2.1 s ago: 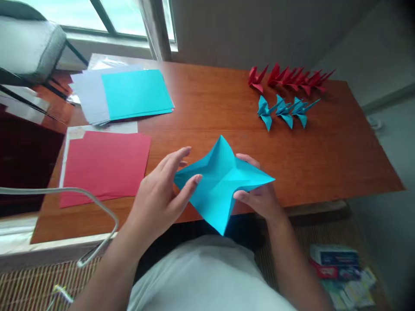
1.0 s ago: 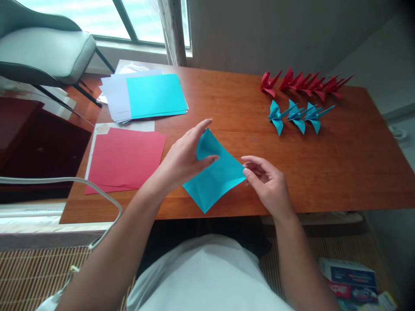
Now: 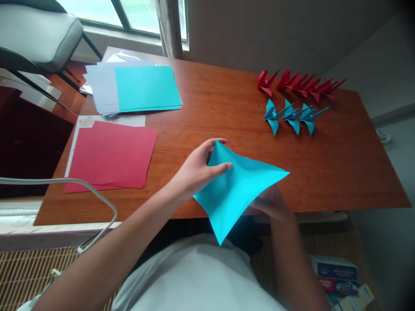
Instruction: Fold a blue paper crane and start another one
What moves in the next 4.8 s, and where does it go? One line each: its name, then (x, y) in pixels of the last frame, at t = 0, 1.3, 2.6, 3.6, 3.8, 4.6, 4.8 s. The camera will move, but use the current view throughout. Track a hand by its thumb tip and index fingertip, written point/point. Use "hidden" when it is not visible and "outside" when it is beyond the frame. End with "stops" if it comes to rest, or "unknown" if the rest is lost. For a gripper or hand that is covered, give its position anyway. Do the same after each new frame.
creased blue origami paper: (232, 184) (230, 182) (228, 179) (235, 171) (233, 171) (227, 175) (222, 169)
left hand: (234, 164)/(229, 143) (232, 163)/(233, 145) (222, 162)/(229, 142) (197, 167)/(195, 149) (200, 173)/(199, 158) (204, 173)/(204, 158) (201, 173)/(201, 175)
right hand: (243, 199)/(237, 165) (235, 193)/(234, 168) (233, 192)/(233, 162) (252, 182)/(250, 159) (250, 183)/(248, 161) (236, 188)/(243, 161) (235, 189)/(242, 163)

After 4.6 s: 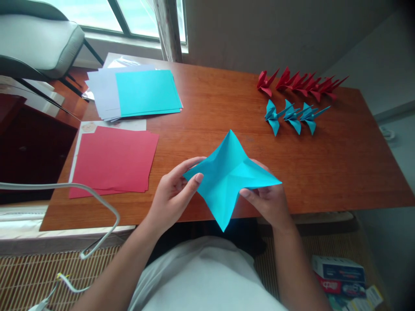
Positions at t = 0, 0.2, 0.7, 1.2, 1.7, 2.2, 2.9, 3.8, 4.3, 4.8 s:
left hand: (205, 176)/(206, 161) (203, 176)/(203, 177) (210, 178)/(202, 188) (213, 187)/(211, 196) (210, 191)/(209, 194) (206, 208)/(215, 195) (211, 196)/(209, 190) (214, 199)/(211, 164) (214, 197)/(216, 165) (212, 195)/(220, 167)
right hand: (238, 191)/(245, 163) (237, 191)/(244, 165) (235, 194)/(243, 164) (234, 193)/(240, 163) (233, 189)/(238, 164) (236, 185)/(238, 164) (236, 187)/(240, 165) (235, 193)/(238, 168) (233, 196)/(236, 166) (231, 195)/(233, 167)

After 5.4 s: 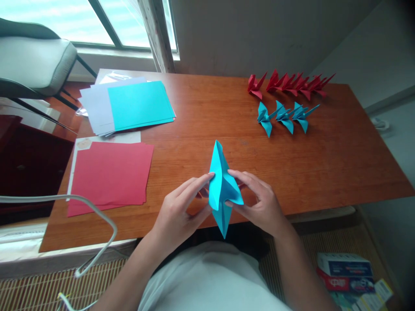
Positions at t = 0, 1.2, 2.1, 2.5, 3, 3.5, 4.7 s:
creased blue origami paper: (222, 188) (221, 194) (221, 192) (223, 189) (223, 190) (221, 188) (216, 170)
left hand: (211, 201)/(216, 176) (214, 207)/(217, 176) (215, 205)/(212, 180) (219, 206)/(209, 177) (219, 206)/(213, 180) (210, 200)/(214, 179) (210, 185)/(210, 166)
right hand: (227, 202)/(227, 174) (227, 206)/(225, 180) (227, 203)/(226, 177) (229, 200)/(227, 177) (226, 200)/(224, 179) (226, 199)/(225, 176) (220, 199)/(223, 185)

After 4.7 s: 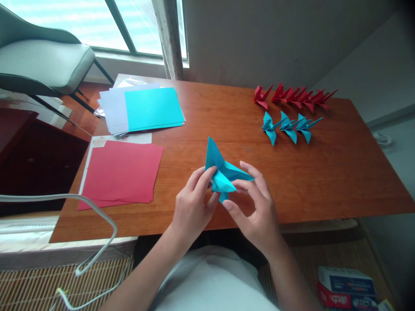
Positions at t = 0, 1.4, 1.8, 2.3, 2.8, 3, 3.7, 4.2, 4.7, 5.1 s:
creased blue origami paper: (222, 174) (228, 167) (229, 167) (229, 168) (228, 169) (227, 172) (228, 168) (230, 170) stops
left hand: (216, 187)/(218, 170) (228, 185)/(222, 162) (228, 185)/(223, 162) (227, 185)/(223, 163) (226, 186)/(223, 166) (216, 181)/(220, 168) (218, 182)/(221, 172) (217, 180)/(220, 172) (214, 177)/(220, 164) (221, 185)/(216, 166)
right hand: (225, 202)/(229, 188) (234, 181)/(233, 166) (236, 179)/(234, 167) (238, 178)/(233, 168) (238, 179)/(234, 169) (238, 180)/(233, 173) (239, 175)/(237, 174) (236, 176)/(237, 176) (245, 172)/(237, 166) (247, 171)/(241, 162)

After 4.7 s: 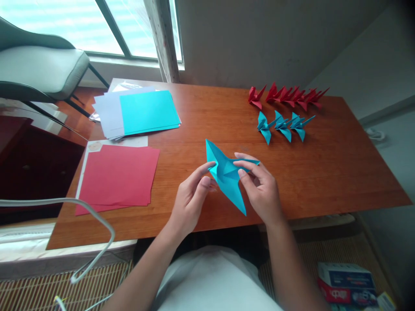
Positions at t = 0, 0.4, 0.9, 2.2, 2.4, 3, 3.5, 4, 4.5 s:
left hand: (210, 178)/(216, 165) (217, 186)/(212, 167) (212, 183)/(210, 171) (221, 185)/(216, 162) (219, 182)/(217, 162) (216, 185)/(218, 166) (215, 183)/(216, 165) (217, 184)/(219, 167) (220, 187)/(223, 171)
right hand: (240, 172)/(233, 166) (243, 171)/(236, 162) (244, 171)/(236, 161) (241, 173)/(241, 153) (238, 174)/(254, 146) (234, 178)/(240, 162) (249, 182)/(245, 165) (244, 184)/(241, 168) (238, 188)/(233, 169)

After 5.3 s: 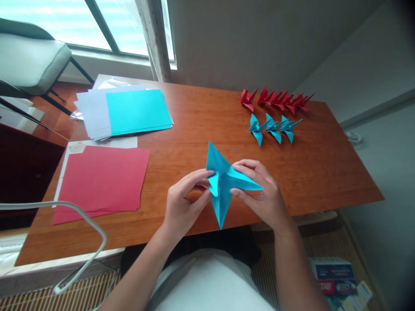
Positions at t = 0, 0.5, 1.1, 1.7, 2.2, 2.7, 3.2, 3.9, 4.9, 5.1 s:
creased blue origami paper: (223, 181) (225, 182) (226, 187) (226, 191) (227, 184) (224, 185) (224, 189) stops
left hand: (213, 191)/(213, 174) (216, 192)/(216, 176) (216, 193)/(216, 178) (218, 193)/(217, 187) (215, 190)/(216, 184) (211, 187)/(217, 184) (214, 189)/(221, 186) stops
right hand: (232, 190)/(231, 168) (231, 193)/(229, 167) (234, 190)/(232, 178) (235, 194)/(234, 184) (239, 187)/(236, 175) (242, 184)/(240, 181) (240, 189)/(237, 190) stops

